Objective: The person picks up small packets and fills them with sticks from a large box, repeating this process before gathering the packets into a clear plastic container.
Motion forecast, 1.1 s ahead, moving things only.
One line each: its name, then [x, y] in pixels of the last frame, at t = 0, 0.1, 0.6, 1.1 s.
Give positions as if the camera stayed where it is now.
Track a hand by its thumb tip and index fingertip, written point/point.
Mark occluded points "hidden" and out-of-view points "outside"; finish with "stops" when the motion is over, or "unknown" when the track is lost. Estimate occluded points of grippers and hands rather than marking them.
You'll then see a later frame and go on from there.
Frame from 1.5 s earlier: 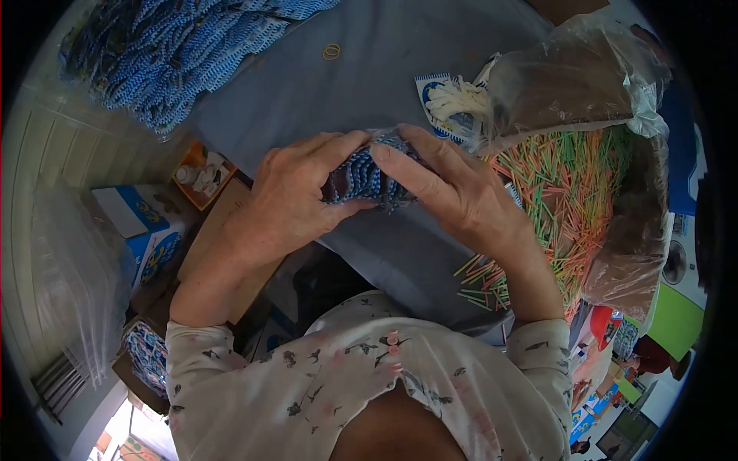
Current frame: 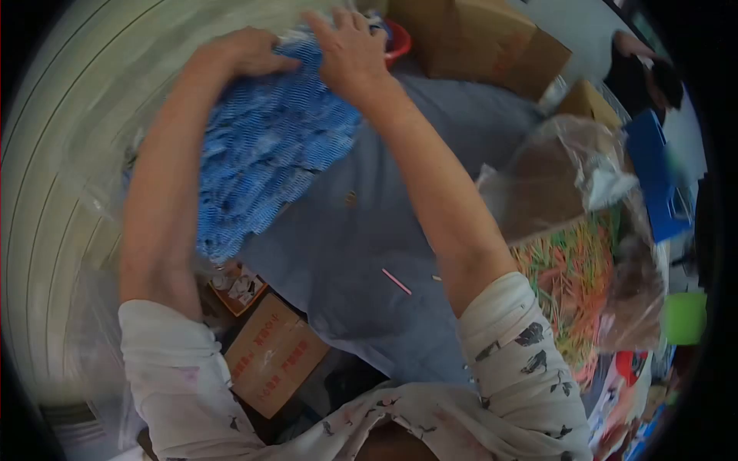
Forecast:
bundle of blue striped packets: [300, 46] [312, 63] hidden hidden
left hand: [292, 69]/[268, 47] [290, 48]/[273, 17] [419, 303]/[417, 298] [450, 226]/[452, 218]
right hand: [328, 48]/[309, 15] [341, 84]/[328, 53] [544, 356]/[550, 344] [562, 366]/[565, 359]

